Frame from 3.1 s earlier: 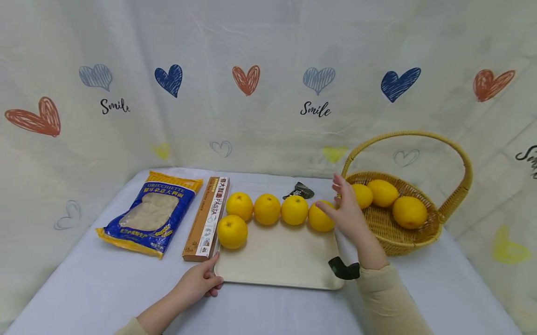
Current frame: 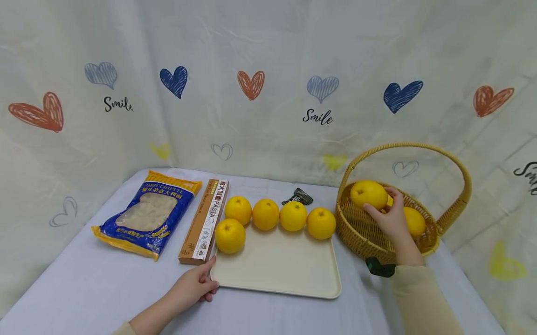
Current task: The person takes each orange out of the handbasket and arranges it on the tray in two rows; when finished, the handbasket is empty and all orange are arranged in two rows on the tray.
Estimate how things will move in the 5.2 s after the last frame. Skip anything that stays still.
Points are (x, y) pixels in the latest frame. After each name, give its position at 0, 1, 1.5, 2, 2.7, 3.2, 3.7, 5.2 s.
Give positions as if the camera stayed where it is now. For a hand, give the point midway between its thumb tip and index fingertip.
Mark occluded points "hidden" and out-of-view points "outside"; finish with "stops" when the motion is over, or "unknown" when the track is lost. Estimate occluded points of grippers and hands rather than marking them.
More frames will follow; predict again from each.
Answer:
orange: (368, 195) (347, 202) (320, 209) (281, 228) (262, 241) stops
right hand: (384, 196) (360, 200) (330, 204) (287, 222) (267, 234) (267, 234) (267, 235) (392, 207)

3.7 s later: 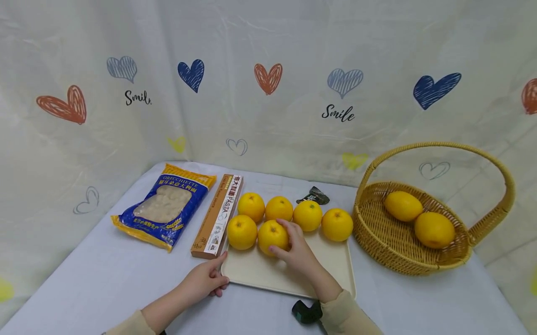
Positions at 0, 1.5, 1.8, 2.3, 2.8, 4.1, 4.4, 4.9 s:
orange: (435, 230) (435, 230) (432, 228) (434, 228) (432, 228) (427, 220) (409, 212) (377, 211)
right hand: (280, 234) (417, 212) (427, 219) (436, 222) (437, 226) (440, 215) (422, 211) (388, 212)

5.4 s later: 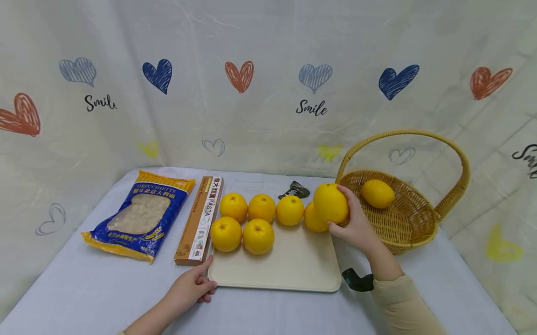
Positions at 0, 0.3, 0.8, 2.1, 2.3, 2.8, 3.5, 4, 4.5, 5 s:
orange: (331, 204) (323, 203) (308, 214) (294, 231) (294, 232) (291, 236) stops
right hand: (340, 205) (331, 207) (315, 211) (302, 227) (301, 230) (298, 235) stops

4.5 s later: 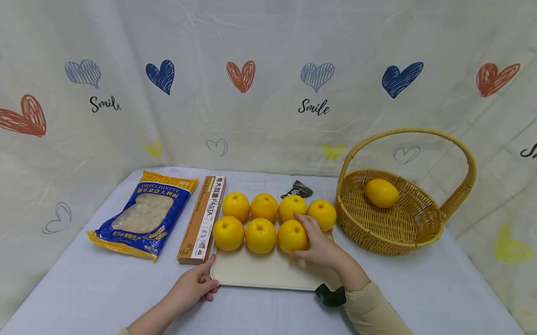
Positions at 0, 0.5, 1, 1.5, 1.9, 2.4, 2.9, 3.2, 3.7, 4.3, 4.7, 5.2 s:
right hand: (299, 234) (299, 234) (299, 237) (299, 237) (301, 233) (334, 214) (390, 191) (391, 193) (388, 193) (391, 198) (389, 198) (387, 197)

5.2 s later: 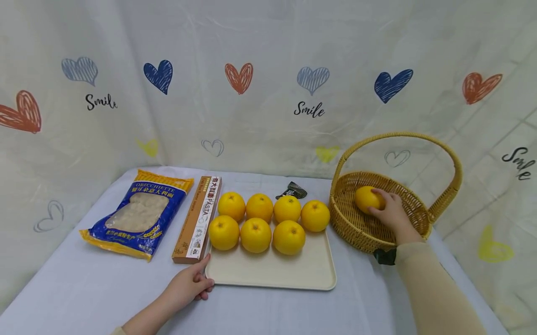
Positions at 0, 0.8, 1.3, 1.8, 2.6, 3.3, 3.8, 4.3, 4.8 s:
orange: (369, 200) (370, 200) (378, 188) (367, 189) (345, 194) (341, 198) (329, 208) (325, 218) (326, 233)
right hand: (378, 198) (379, 197) (392, 187) (382, 193) (359, 198) (355, 198) (338, 206) (333, 212) (333, 232)

